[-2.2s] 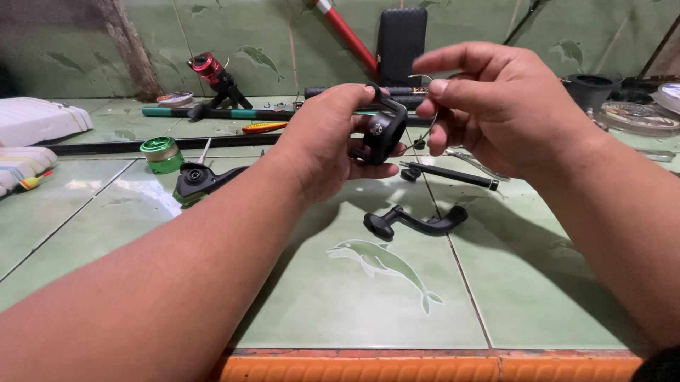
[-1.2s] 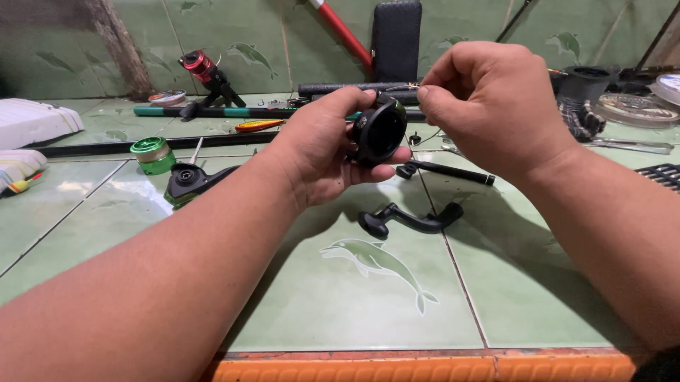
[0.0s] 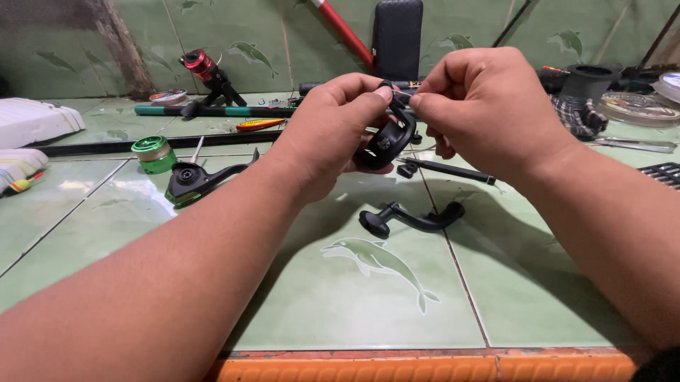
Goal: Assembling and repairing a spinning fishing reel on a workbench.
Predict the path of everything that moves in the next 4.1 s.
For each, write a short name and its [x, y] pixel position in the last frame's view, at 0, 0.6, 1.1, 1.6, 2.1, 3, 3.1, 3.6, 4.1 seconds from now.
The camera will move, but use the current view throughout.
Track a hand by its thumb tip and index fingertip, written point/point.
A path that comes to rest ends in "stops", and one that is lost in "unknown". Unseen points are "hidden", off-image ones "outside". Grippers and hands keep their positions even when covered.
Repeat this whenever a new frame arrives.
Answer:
black reel rotor: [387, 136] [383, 138] [378, 158] [376, 149] [378, 135] [369, 123] [369, 120] [352, 124] [361, 136]
curved silver bail wire: [406, 95] [400, 99] [406, 135] [401, 106] [419, 96] [424, 103] [426, 105] [413, 80] [458, 59]
left hand: [389, 91]/[397, 99] [386, 102]/[401, 110] [392, 127]/[390, 144] [389, 107]/[395, 115] [384, 88]/[412, 93] [373, 74]/[394, 78] [372, 73]/[394, 77] [360, 87]/[364, 101] [376, 93]/[405, 105]
right hand: [413, 101]/[423, 116] [402, 100]/[412, 111] [404, 140]/[411, 134] [399, 117]/[407, 111] [435, 100]/[428, 98] [416, 89]/[417, 95] [415, 86]/[418, 93] [422, 83]/[427, 95] [458, 32]/[458, 57]

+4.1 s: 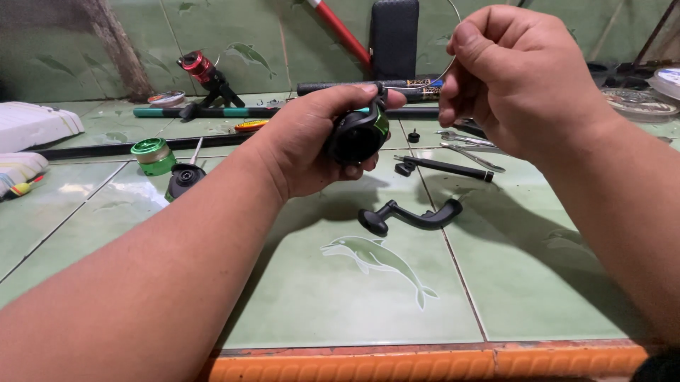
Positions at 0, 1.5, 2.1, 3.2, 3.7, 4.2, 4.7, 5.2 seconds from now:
black reel rotor: [359, 134] [358, 145] [363, 153] [379, 117] [367, 153] [380, 125] [378, 119] [385, 120]
curved silver bail wire: [455, 55] [448, 72] [446, 82] [424, 67] [396, 90] [393, 113] [395, 99] [397, 96]
left hand: [372, 90]/[403, 102] [379, 107]/[406, 122] [387, 120]/[406, 120] [378, 127]/[376, 140] [385, 120]/[379, 118] [372, 80]/[356, 99] [372, 76]/[349, 101] [375, 87]/[361, 114]
right hand: [454, 28]/[455, 53] [442, 44]/[452, 71] [442, 48]/[452, 75] [429, 71]/[436, 90] [412, 93]/[409, 99] [402, 103]/[403, 90] [413, 114]/[410, 91] [402, 110]/[409, 106]

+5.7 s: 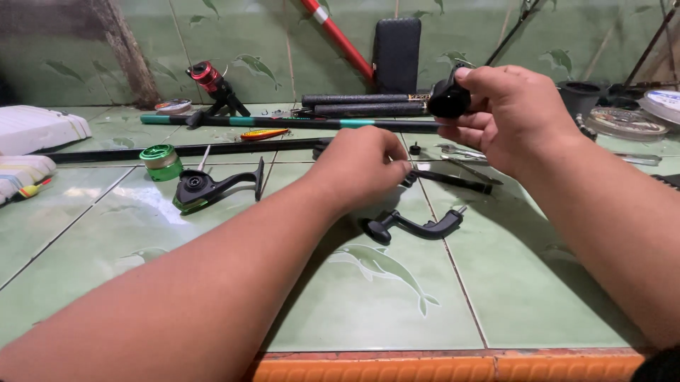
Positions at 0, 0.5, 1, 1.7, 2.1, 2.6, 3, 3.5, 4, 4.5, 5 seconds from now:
black reel rotor: [449, 98] [452, 100] [427, 112] [418, 122] [418, 122] [418, 122] [417, 120] [411, 134] [409, 137] [413, 141] [408, 147]
curved silver bail wire: [465, 62] [466, 66] [445, 80] [443, 88] [446, 85] [446, 85] [445, 82] [432, 91] [424, 94] [427, 95] [420, 97]
small black bail arm: [409, 177] [405, 177] [398, 150] [384, 99] [388, 105] [389, 102] [390, 102] [388, 113] [387, 116] [377, 94] [383, 114]
left hand: [406, 165]/[405, 170] [393, 182]/[395, 179] [391, 112]/[382, 101] [387, 104]/[382, 86] [388, 110]/[388, 90] [395, 101]/[386, 87] [388, 105]/[390, 86] [381, 97]/[385, 108] [384, 105]/[388, 107] [378, 100]/[374, 95] [391, 123]/[379, 117]
right hand: [461, 75]/[471, 80] [457, 77]/[485, 84] [431, 89]/[454, 97] [420, 107]/[448, 95] [422, 105]/[450, 92] [422, 105]/[451, 93] [422, 103]/[451, 89] [410, 119]/[438, 97] [404, 128]/[433, 100] [406, 126]/[434, 103] [398, 135]/[425, 106]

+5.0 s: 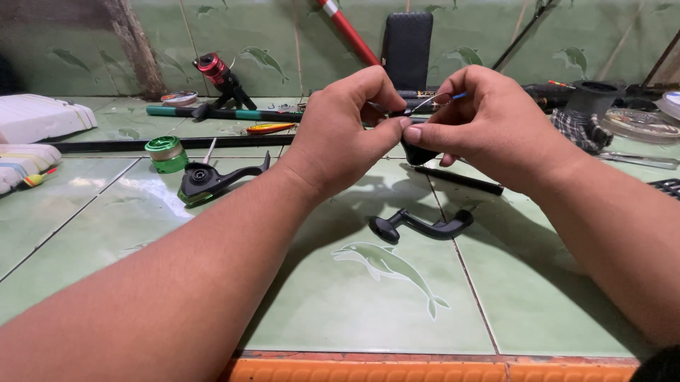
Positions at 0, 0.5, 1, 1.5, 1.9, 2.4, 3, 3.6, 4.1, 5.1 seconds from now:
curved silver bail wire: [435, 97] [435, 94] [430, 91] [432, 90] [429, 91] [432, 91] [428, 93] [428, 95] [425, 94] [432, 81]
small black bail arm: [398, 114] [397, 114] [397, 104] [400, 100] [392, 105] [396, 116] [396, 110] [401, 107] [395, 112] [402, 100]
left hand: [404, 123]/[393, 117] [409, 122]/[390, 119] [402, 111]/[387, 108] [402, 112]/[386, 107] [403, 115]/[397, 99] [408, 128]/[390, 114] [402, 119]/[390, 109] [409, 116]/[399, 106] [411, 122]/[391, 111] [401, 93]/[403, 75]
right hand: [410, 136]/[439, 105] [409, 137]/[431, 108] [406, 141]/[424, 111] [404, 141]/[423, 109] [402, 147]/[420, 111] [401, 155]/[423, 106] [396, 155]/[422, 109] [395, 160]/[418, 107] [392, 155]/[418, 101] [398, 148]/[426, 91]

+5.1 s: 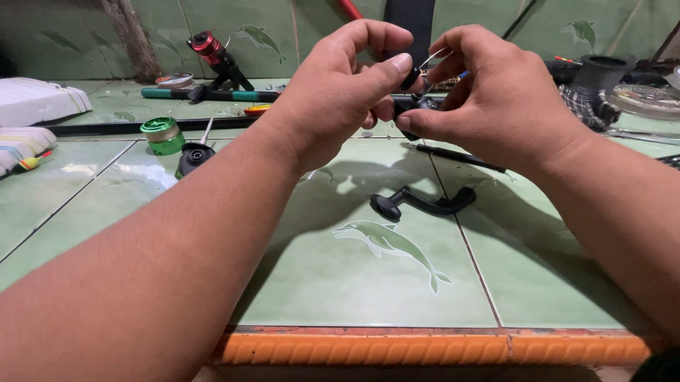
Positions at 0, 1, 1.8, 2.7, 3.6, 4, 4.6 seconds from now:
black reel rotor: [424, 110] [424, 109] [424, 133] [422, 135] [422, 125] [426, 115] [430, 109]
curved silver bail wire: [439, 52] [439, 53] [427, 55] [420, 77] [404, 75] [403, 76] [410, 79]
small black bail arm: [407, 72] [413, 81] [398, 76] [391, 83] [380, 78] [382, 81] [385, 84]
left hand: [406, 63]/[408, 45] [409, 78]/[412, 52] [389, 52]/[396, 47] [390, 60]/[395, 72] [376, 58]/[386, 69] [373, 65]/[381, 73] [376, 71]/[386, 77]
right hand: [402, 124]/[432, 64] [408, 120]/[432, 61] [402, 116]/[426, 68] [397, 99]/[411, 114] [406, 76]/[396, 105] [388, 131]/[391, 90] [400, 134]/[397, 107]

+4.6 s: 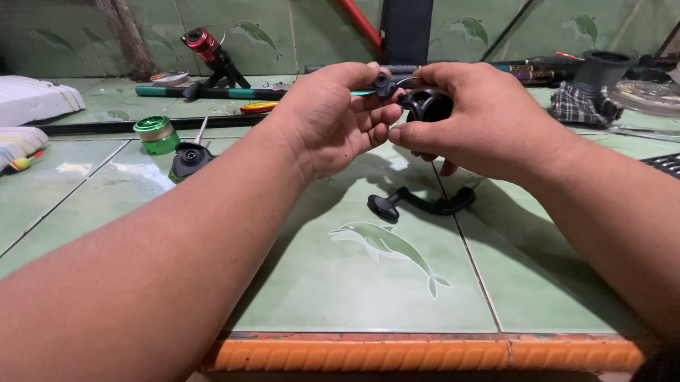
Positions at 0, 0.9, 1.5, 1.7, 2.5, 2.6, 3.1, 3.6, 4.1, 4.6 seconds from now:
black reel rotor: [429, 110] [429, 105] [431, 102] [432, 102] [435, 98] [435, 95] [437, 92] [436, 93] [438, 94] [434, 87]
curved silver bail wire: [409, 80] [412, 73] [417, 57] [414, 57] [414, 52] [415, 51] [418, 43] [419, 47] [419, 47] [419, 40]
small black bail arm: [384, 85] [399, 90] [405, 82] [405, 84] [404, 87] [404, 86] [404, 79] [405, 79] [406, 79] [399, 78]
left hand: [375, 71]/[385, 77] [400, 82]/[392, 70] [403, 76]/[401, 62] [403, 74]/[401, 62] [402, 76]/[392, 67] [402, 77]/[392, 68] [401, 67]/[395, 61] [402, 70]/[396, 62] [402, 68]/[398, 62] [396, 68]/[399, 63]
right hand: [399, 135]/[396, 108] [400, 131]/[408, 80] [397, 134]/[421, 30] [397, 133]/[417, 28] [413, 129]/[418, 14] [406, 130]/[418, 15] [408, 126]/[423, 7] [406, 128]/[422, 10] [413, 129]/[422, 6] [412, 118]/outside

